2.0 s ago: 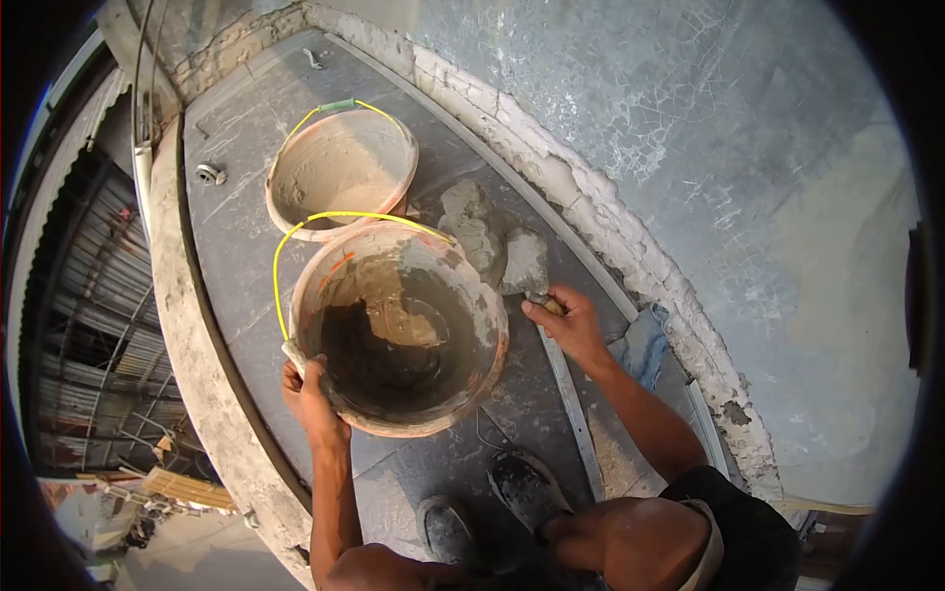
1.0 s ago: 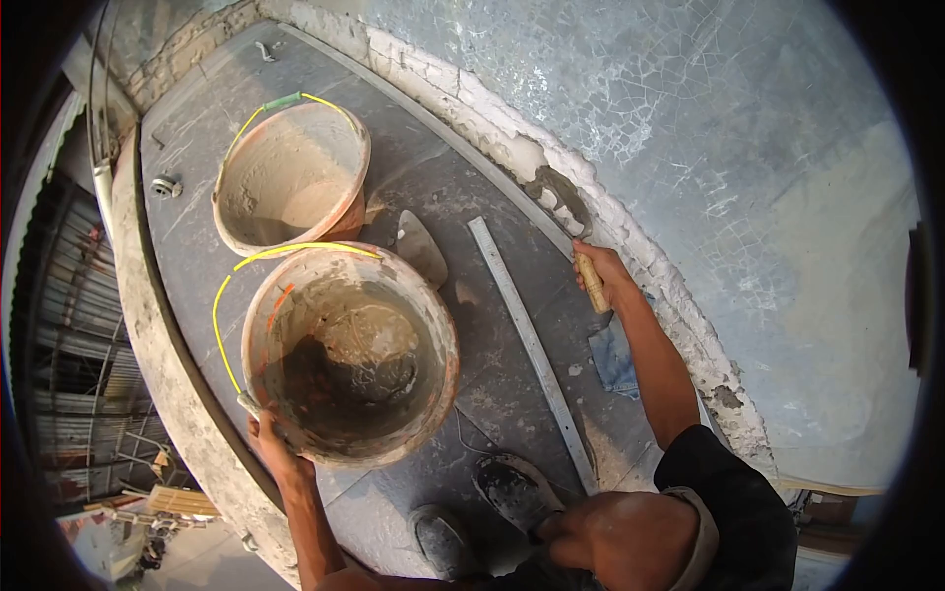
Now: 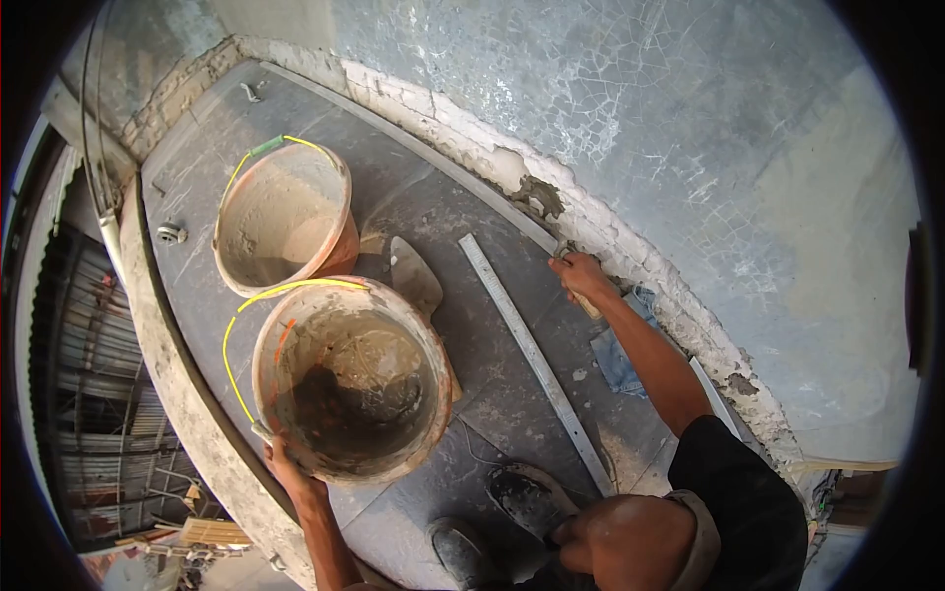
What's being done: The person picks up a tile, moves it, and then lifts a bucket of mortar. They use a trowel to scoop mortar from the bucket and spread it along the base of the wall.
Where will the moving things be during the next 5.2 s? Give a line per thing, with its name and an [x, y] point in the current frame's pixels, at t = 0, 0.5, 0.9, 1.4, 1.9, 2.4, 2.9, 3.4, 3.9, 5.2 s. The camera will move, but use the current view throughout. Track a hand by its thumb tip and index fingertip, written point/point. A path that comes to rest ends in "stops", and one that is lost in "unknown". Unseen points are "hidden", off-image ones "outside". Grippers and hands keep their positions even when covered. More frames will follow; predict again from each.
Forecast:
orange mortar bucket with yellow handle and white grip: [351, 381] [351, 381] [352, 381] [353, 380] [353, 380] [352, 380] [351, 426] [361, 431] [358, 437] [365, 421]
mortar-coated trowel with wooden handle: [561, 245] [566, 230] [585, 249] [536, 214] [581, 242] [583, 245] [384, 386] [360, 398] [405, 418] [419, 373]
left hand: [284, 433]/[280, 414] [283, 433]/[280, 419] [285, 434]/[281, 419] [284, 434]/[281, 419] [284, 432]/[283, 422] [296, 435]/[277, 406] [296, 451]/[264, 392] [312, 447]/[282, 385] [336, 445]/[292, 391] [305, 458]/[267, 401]
right hand: [550, 261]/[561, 277] [561, 242]/[567, 263] [580, 261]/[583, 282] [527, 222]/[536, 239] [576, 257]/[585, 275] [578, 266]/[586, 276] [417, 379]/[400, 360] [403, 395]/[383, 378] [439, 406]/[427, 390] [464, 404]/[468, 381]

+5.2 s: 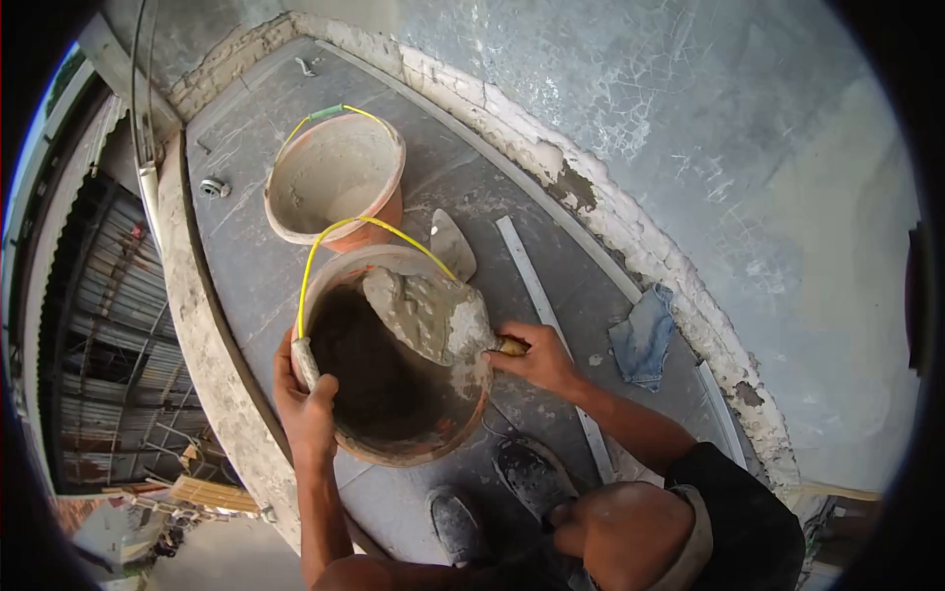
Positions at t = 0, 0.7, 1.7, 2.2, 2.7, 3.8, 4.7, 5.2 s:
orange mortar bucket with yellow handle and white grip: [396, 356] [401, 349] [397, 350] [383, 354] [373, 364] [385, 363] [385, 356] [395, 351]
mortar-coated trowel with wooden handle: [450, 325] [564, 207] [573, 214] [503, 289] [419, 379] [447, 387] [443, 335] [585, 233]
left hand: [332, 383]/[304, 326] [338, 381]/[306, 325] [342, 382]/[311, 321] [324, 376]/[300, 320] [315, 379]/[294, 322] [391, 391]/[338, 329] [333, 386]/[299, 333] [339, 385]/[304, 328]
right hand: [489, 358]/[494, 339] [548, 222]/[553, 228] [566, 233]/[568, 241] [545, 313]/[546, 300] [442, 372]/[428, 359] [466, 389]/[454, 379] [481, 367]/[483, 350] [583, 271]/[586, 272]

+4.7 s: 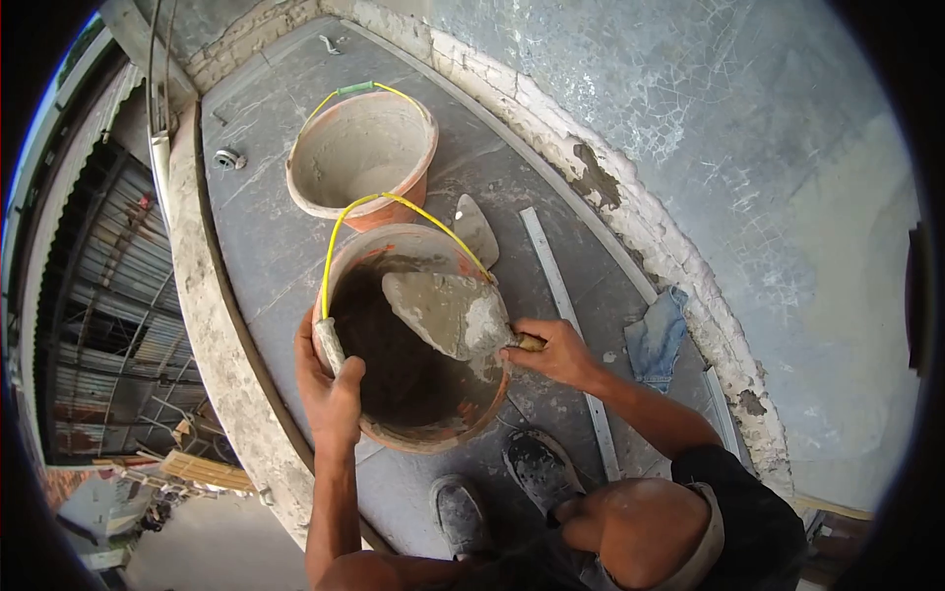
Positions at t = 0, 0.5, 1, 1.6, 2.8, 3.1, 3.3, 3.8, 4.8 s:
orange mortar bucket with yellow handle and white grip: [413, 337] [425, 333] [418, 333] [419, 338] [439, 343] [434, 343] [423, 345] [423, 337] [433, 329]
mortar-coated trowel with wooden handle: [470, 321] [613, 231] [657, 255] [663, 258] [463, 373] [441, 381] [430, 376] [478, 321] [595, 192]
left hand: [357, 366]/[323, 308] [365, 365]/[329, 303] [353, 367]/[317, 312] [366, 372]/[330, 307] [411, 380]/[374, 308] [420, 385]/[383, 307] [388, 375]/[352, 305] [366, 365]/[330, 300] [377, 362]/[339, 296]
right hand: [507, 354]/[508, 338] [608, 267]/[611, 269] [663, 270]/[664, 278] [661, 274]/[664, 285] [475, 376]/[481, 373] [467, 387]/[455, 372] [462, 396]/[459, 373] [518, 352]/[519, 333] [584, 194]/[585, 199]

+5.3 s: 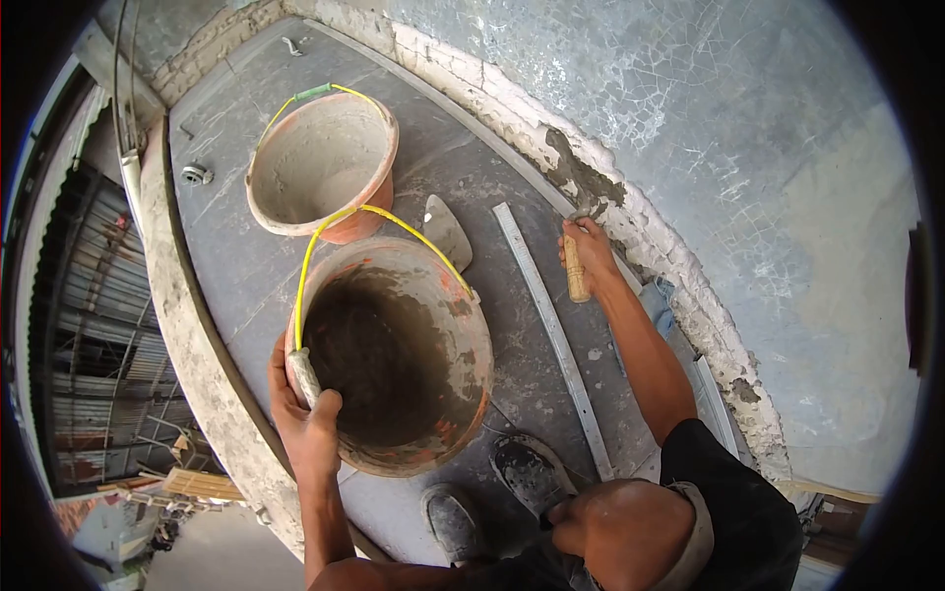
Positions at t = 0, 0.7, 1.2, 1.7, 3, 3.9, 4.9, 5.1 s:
orange mortar bucket with yellow handle and white grip: [390, 356] [391, 359] [384, 365] [393, 374] [392, 363] [404, 367] [354, 378] [339, 387]
mortar-coated trowel with wooden handle: [577, 213] [588, 213] [451, 367] [430, 405] [649, 377] [744, 389] [609, 356] [406, 388]
left hand: [337, 396]/[296, 333] [334, 401]/[296, 337] [329, 393]/[297, 325] [344, 407]/[303, 334] [309, 391]/[274, 341] [326, 403]/[283, 353] [274, 407]/[253, 370] [275, 425]/[244, 386]
right hand: [566, 220]/[569, 228] [582, 224]/[584, 231] [503, 364]/[494, 344] [456, 398]/[445, 385] [656, 411]/[665, 398] [742, 404]/[740, 418] [628, 407]/[650, 401] [457, 411]/[479, 391]

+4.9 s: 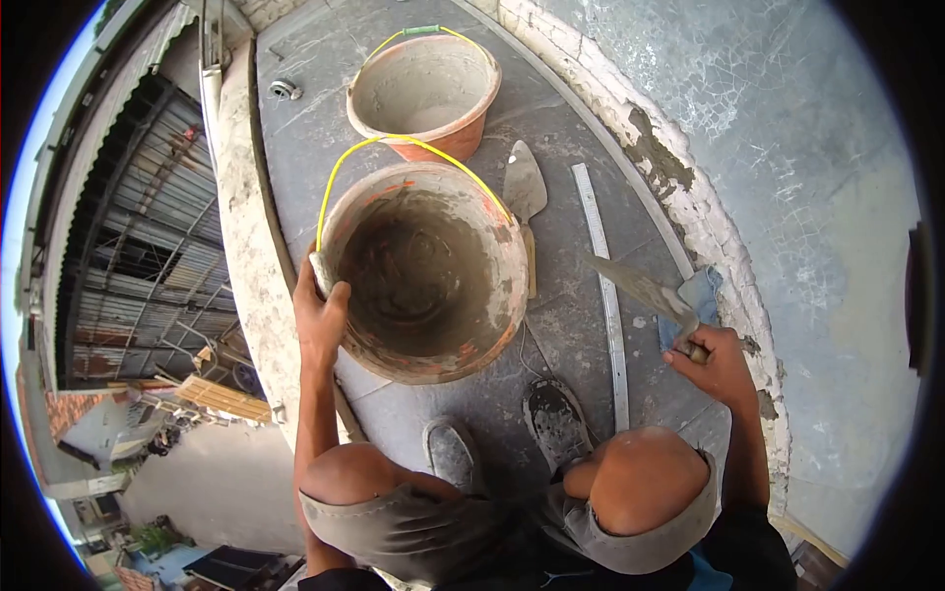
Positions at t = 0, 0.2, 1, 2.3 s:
orange mortar bucket with yellow handle and white grip: [422, 273] [406, 278] [374, 287] [182, 317]
mortar-coated trowel with wooden handle: [660, 303] [472, 288] [404, 265] [188, 299]
left hand: [337, 284]/[325, 247] [332, 304]/[310, 263] [313, 324]/[298, 298] [189, 315]/[229, 359]
right hand: [669, 355]/[689, 356] [516, 318]/[539, 307] [434, 282]/[437, 258] [791, 507]/[780, 506]

